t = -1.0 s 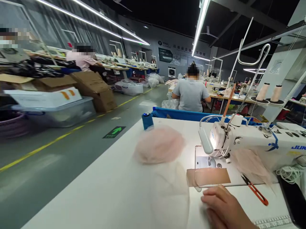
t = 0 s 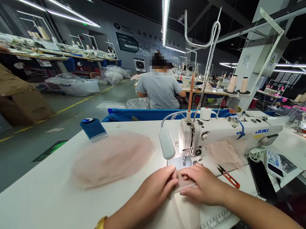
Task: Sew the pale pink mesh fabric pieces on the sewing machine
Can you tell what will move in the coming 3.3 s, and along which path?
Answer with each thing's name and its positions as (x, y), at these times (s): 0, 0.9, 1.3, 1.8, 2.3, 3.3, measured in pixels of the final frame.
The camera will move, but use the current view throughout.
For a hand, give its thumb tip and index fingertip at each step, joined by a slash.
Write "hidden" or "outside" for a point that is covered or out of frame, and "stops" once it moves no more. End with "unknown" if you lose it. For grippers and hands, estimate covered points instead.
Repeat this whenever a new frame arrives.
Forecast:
pale pink mesh fabric piece: (183, 202) (183, 198) (184, 200) (184, 202) (183, 201) (185, 195)
left hand: (175, 180)/(168, 185) (180, 180)/(180, 189) (182, 181)/(177, 190) (182, 182)/(177, 185) (182, 181)/(175, 189) (176, 178)/(179, 186)
right hand: (181, 195)/(182, 184) (180, 185)/(181, 178) (181, 184)/(183, 184) (183, 183)/(185, 185) (184, 183)/(185, 184) (188, 177)/(185, 176)

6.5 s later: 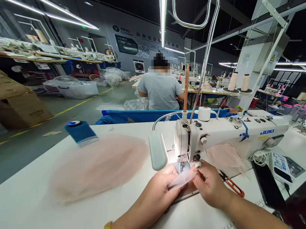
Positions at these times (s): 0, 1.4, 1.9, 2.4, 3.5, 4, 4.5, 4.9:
pale pink mesh fabric piece: (182, 179) (183, 184) (187, 178) (181, 179) (183, 178) (182, 179) (181, 175) (178, 174)
left hand: (183, 181)/(177, 199) (171, 185)/(180, 191) (170, 186)/(180, 193) (174, 181)/(181, 189) (172, 184)/(180, 190) unknown
right hand: (193, 175)/(193, 183) (194, 187)/(182, 183) outside/(190, 219) (190, 175)/(190, 181) (194, 187)/(188, 188) (194, 186)/(189, 188) (192, 180)/(185, 177) (194, 179)/(184, 176)

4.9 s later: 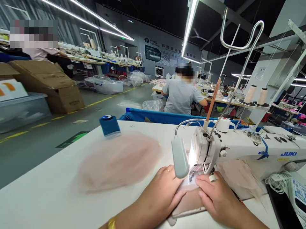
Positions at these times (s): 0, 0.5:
left hand: (182, 187)/(187, 184) (177, 181)/(175, 189)
right hand: (204, 191)/(194, 185) (202, 201)/(189, 199)

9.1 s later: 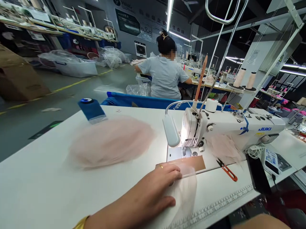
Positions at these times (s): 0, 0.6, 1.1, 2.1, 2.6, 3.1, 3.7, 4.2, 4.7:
pale pink mesh fabric piece: (182, 194) (181, 186) (184, 186) (185, 186) stops
left hand: (167, 201)/(179, 185) (176, 168)/(170, 174) (183, 167)/(175, 179) (183, 170)/(177, 177) (184, 169)/(177, 180) (183, 169)/(180, 175) (183, 169)/(182, 184) (184, 170)/(187, 174) (185, 169)/(179, 179)
right hand: outside (182, 178)/(181, 169) (183, 171)/(184, 169) (183, 173)/(181, 169) (182, 174)/(182, 168) (184, 171)/(187, 171) (183, 174)/(181, 168) (182, 173)/(185, 171) (183, 172)/(186, 170)

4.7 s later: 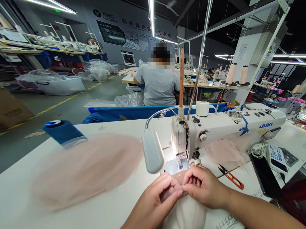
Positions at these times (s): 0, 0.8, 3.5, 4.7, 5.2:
pale pink mesh fabric piece: (186, 210) (191, 216) (181, 171) (181, 186) (181, 182)
right hand: (182, 190)/(185, 187) (183, 206)/(189, 202) (192, 166)/(190, 175) (184, 197)/(195, 192) (186, 183)/(188, 186)

